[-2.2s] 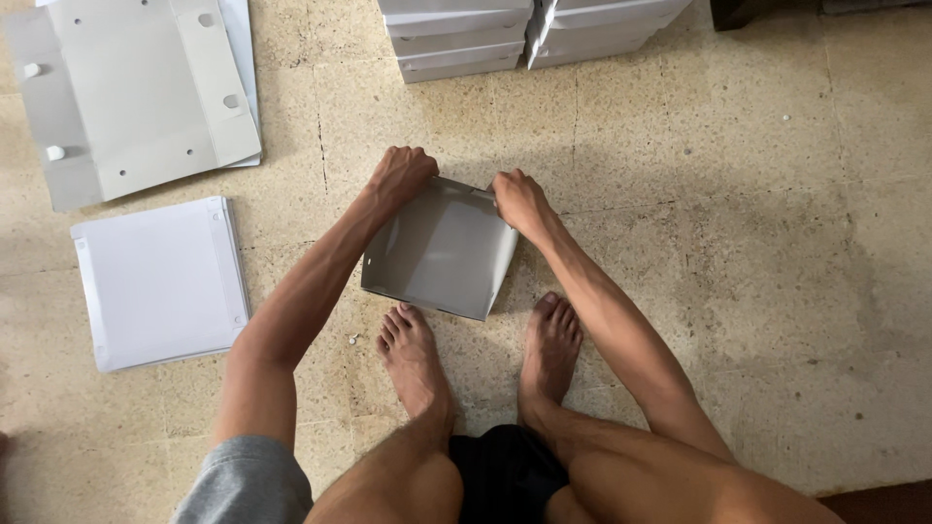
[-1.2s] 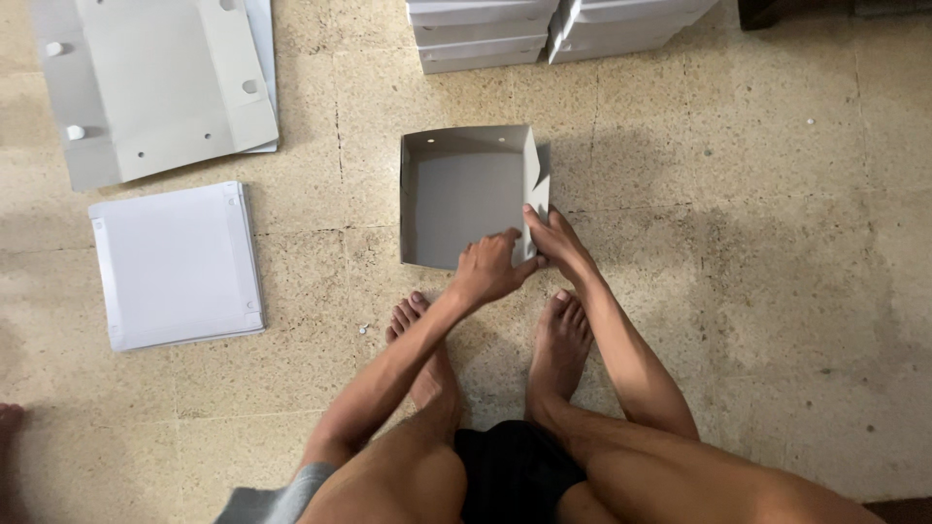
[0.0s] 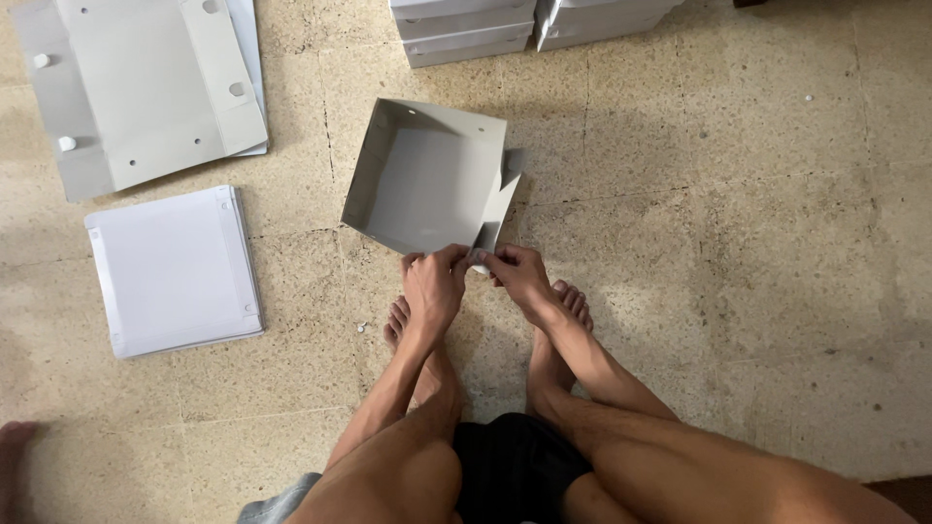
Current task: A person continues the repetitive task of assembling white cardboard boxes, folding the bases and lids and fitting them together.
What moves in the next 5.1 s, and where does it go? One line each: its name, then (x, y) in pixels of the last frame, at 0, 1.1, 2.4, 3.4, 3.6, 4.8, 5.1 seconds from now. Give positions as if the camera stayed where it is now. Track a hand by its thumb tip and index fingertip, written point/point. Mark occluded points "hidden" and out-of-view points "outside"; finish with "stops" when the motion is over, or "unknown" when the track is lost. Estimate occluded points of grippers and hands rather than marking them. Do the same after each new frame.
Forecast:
open cardboard box base with grey interior: (430, 182) (419, 183) (440, 217) (436, 224) stops
left hand: (473, 261)/(471, 257) (477, 259)/(480, 243) (504, 295)/(481, 284) (501, 199)/(501, 195) (500, 198)/(500, 196) (496, 198)/(499, 206) (495, 199)/(498, 204)
right hand: (478, 255)/(485, 266) (479, 243)/(478, 266) (526, 205)/(522, 220) (508, 197)/(517, 207) (507, 196)/(519, 208) (500, 199)/(513, 210) (500, 200)/(512, 210)

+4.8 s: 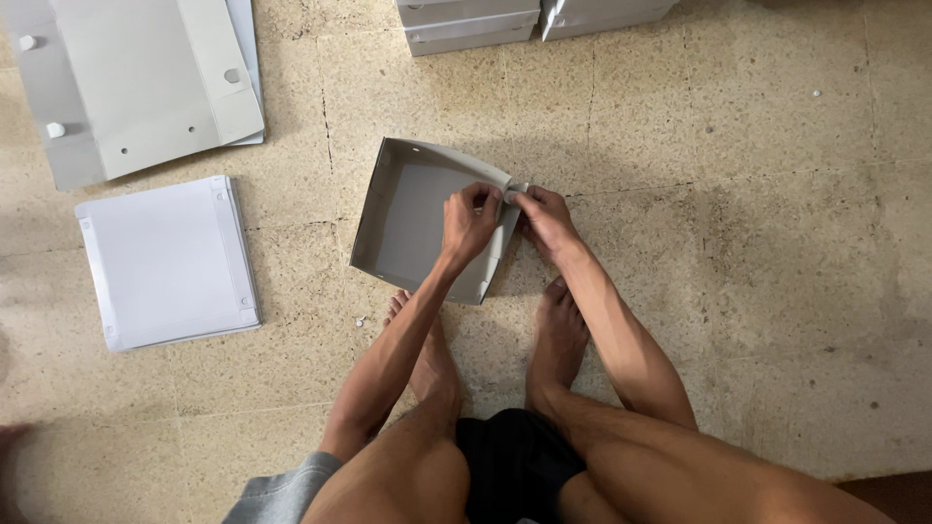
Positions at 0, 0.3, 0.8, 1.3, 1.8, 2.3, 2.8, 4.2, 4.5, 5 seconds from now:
open cardboard box base with grey interior: (433, 220) (433, 220) (430, 218) (435, 216) (425, 212) (419, 205) (423, 177) (427, 179) (437, 174) (451, 169)
left hand: (499, 192)/(502, 200) (498, 192)/(500, 198) (505, 201)/(509, 200) (507, 202)/(515, 191) (510, 225)/(496, 180) (502, 199)/(504, 199) (500, 225)/(498, 225) (413, 265)/(411, 264) (425, 258)/(420, 232) (432, 242)/(384, 195)
right hand: (503, 193)/(516, 204) (503, 194)/(515, 204) (502, 195)/(508, 202) (517, 188)/(514, 216) (511, 188)/(500, 216) (526, 192)/(512, 191) (511, 226)/(506, 184) (495, 231)/(487, 239) (500, 235)/(488, 236) (495, 233)/(518, 185)

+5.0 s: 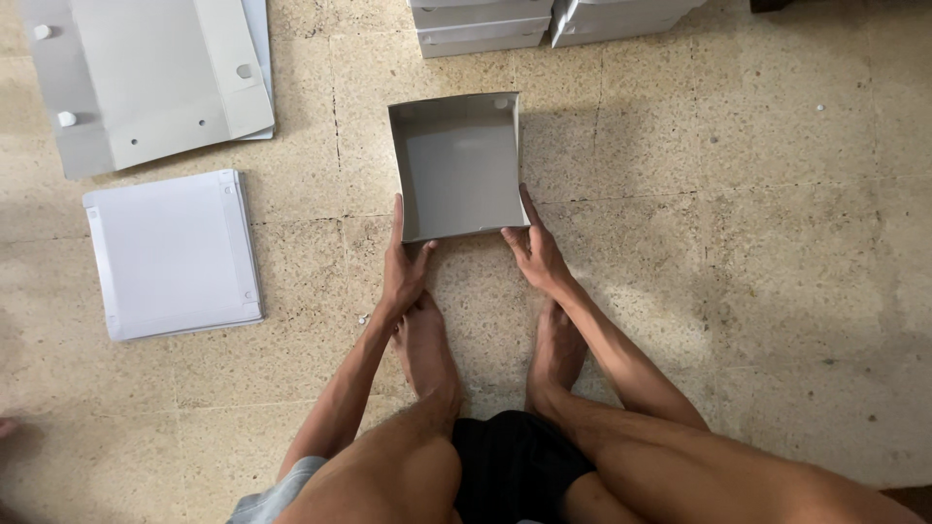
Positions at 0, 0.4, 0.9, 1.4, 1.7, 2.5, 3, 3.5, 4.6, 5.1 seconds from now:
open cardboard box base with grey interior: (459, 167) (460, 167) (461, 167) (461, 166) (460, 166) (460, 165) (461, 165) (480, 187) (481, 201) (481, 202)
left hand: (438, 239)/(392, 191) (427, 238)/(403, 197) (427, 240)/(412, 199) (425, 240)/(413, 200) (424, 239)/(413, 200) (426, 239)/(412, 198) (374, 153)/(362, 128) (425, 126)/(434, 125) (424, 183)/(384, 152) (438, 203)/(411, 157)
right hand: (501, 232)/(525, 185) (506, 227)/(519, 187) (508, 224)/(519, 187) (509, 220)/(518, 184) (507, 222)/(518, 186) (507, 222)/(516, 186) (546, 164)/(558, 130) (518, 117)/(515, 110) (523, 180)/(551, 150) (531, 185)/(541, 165)

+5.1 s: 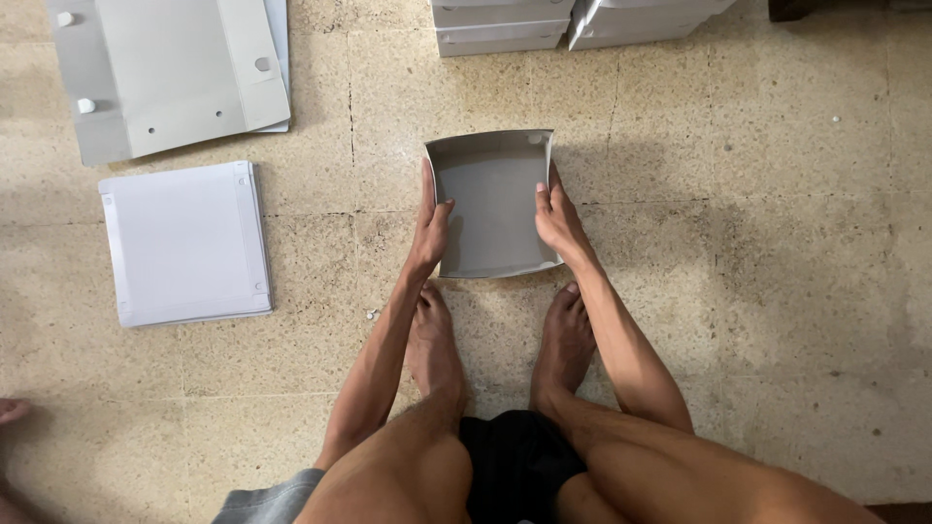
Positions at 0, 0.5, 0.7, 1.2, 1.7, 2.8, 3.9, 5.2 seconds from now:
open cardboard box base with grey interior: (494, 204) (494, 203) (494, 203) (496, 201) (492, 197) (458, 183) (421, 162) (413, 148)
flat white cardboard lid sheet: (184, 242) (184, 242) (184, 242) (184, 242) (184, 242) (184, 242) (162, 257) (365, 152)
left hand: (451, 203)/(427, 156) (457, 201)/(431, 156) (458, 202)/(429, 156) (460, 281)/(423, 214) (467, 277)/(436, 219) (262, 189)/(231, 165) (206, 180)/(202, 168) (215, 125)/(205, 118)
right hand: (545, 188)/(555, 168) (535, 188)/(549, 165) (537, 192)/(551, 171) (549, 273)/(573, 209) (526, 263)/(548, 208) (488, 260)/(519, 208) (461, 235)/(498, 185) (570, 198)/(586, 149)

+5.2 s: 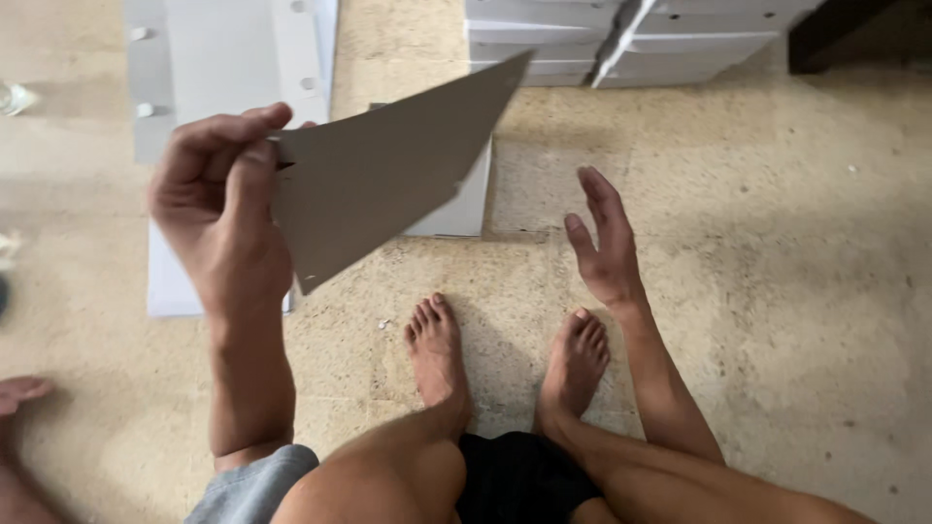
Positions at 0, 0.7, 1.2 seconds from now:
flat white cardboard lid sheet: (386, 167) (560, 248) (550, 253)
left hand: (263, 138)/(257, 131) (550, 184)/(557, 160) (604, 192)/(615, 174)
right hand: (572, 217)/(587, 173) (631, 214)/(633, 206) (618, 207)/(616, 210)

